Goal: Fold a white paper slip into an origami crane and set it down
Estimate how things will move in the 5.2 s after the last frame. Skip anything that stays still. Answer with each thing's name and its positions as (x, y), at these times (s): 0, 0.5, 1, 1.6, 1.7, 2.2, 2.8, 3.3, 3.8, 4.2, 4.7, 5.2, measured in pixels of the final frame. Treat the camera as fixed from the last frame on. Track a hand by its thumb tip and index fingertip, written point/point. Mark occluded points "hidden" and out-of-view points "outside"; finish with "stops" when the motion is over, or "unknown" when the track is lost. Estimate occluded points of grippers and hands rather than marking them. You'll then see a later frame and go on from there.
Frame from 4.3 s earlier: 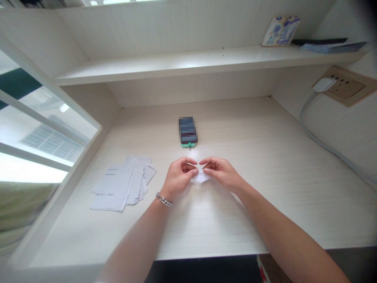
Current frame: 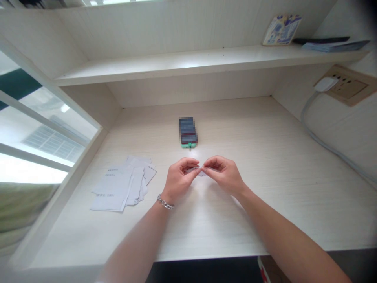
left hand: (201, 171)/(200, 164) (201, 171)/(198, 164) (198, 169)/(195, 165) (197, 167)/(194, 165) (198, 168)/(195, 165) (198, 169)/(196, 166) (200, 170)/(197, 167) (199, 168)/(193, 165) (198, 167)/(193, 164) (197, 167)/(191, 163) (197, 167)/(191, 165) (199, 168)/(196, 164)

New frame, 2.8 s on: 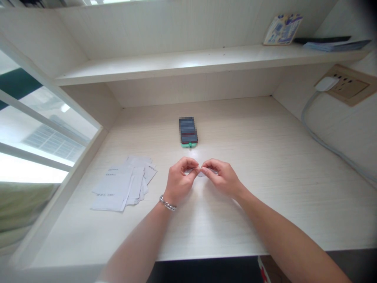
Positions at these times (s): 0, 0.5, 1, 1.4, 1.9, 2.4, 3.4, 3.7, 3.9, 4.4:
left hand: (201, 170)/(198, 166) (200, 168)/(194, 164) (198, 167)/(194, 163) (198, 167)/(192, 163) (197, 167)/(192, 164) (200, 168)/(196, 164) (197, 166)/(190, 164) (199, 167)/(194, 161) (193, 160)/(191, 154) (201, 169)/(196, 157)

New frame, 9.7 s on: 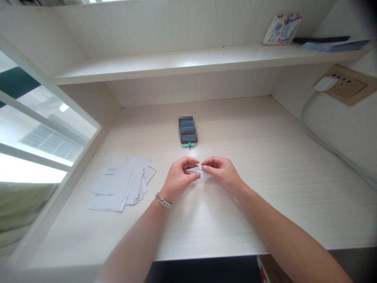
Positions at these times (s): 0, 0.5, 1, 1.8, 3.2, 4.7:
left hand: (201, 175)/(199, 164) (200, 171)/(199, 166) (200, 171)/(200, 167) (200, 172)/(201, 170) (201, 171)/(192, 166) (197, 167)/(195, 163)

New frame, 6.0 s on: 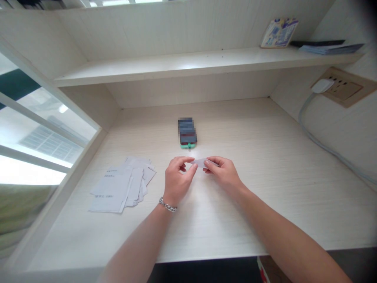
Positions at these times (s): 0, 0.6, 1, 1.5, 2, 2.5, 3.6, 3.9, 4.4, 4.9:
small folded white paper slip: (199, 164) (200, 170) stops
left hand: (196, 166)/(195, 160) (200, 171)/(200, 169) (198, 172)/(200, 171) (200, 172)/(199, 169) (200, 170)/(198, 165) (198, 168)/(198, 166) (197, 168)/(195, 166) (198, 168)/(196, 166) (198, 168)/(195, 166) (198, 168)/(197, 163)
right hand: (205, 162)/(203, 162) (202, 170)/(200, 168) (203, 173)/(201, 169) (202, 170)/(200, 169) (202, 169)/(200, 170) (203, 168)/(200, 172) stops

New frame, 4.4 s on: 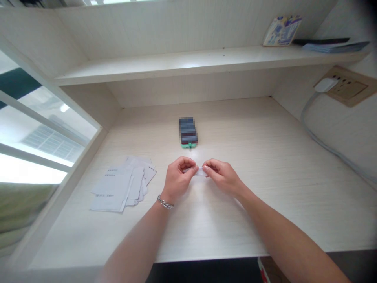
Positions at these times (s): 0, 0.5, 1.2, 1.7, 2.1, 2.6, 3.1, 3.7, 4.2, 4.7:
small folded white paper slip: (200, 171) (200, 172) (200, 174) (200, 173) (199, 166) (199, 163) (200, 164) (200, 164) stops
left hand: (199, 168)/(195, 166) (199, 168)/(198, 163) (199, 168)/(195, 167) (199, 168)/(195, 164) (193, 160)/(193, 157) (200, 168)/(195, 160) (198, 166)/(196, 162) (199, 167)/(197, 163) (199, 166)/(197, 165) (201, 168)/(200, 166)
right hand: (205, 168)/(203, 172) (205, 169)/(203, 172) (202, 171)/(202, 174) (204, 169)/(202, 173) (204, 167)/(203, 169) (205, 164)/(203, 167) (205, 164)/(204, 162) (205, 164)/(205, 162) (204, 166)/(205, 164) (204, 167)/(202, 165)

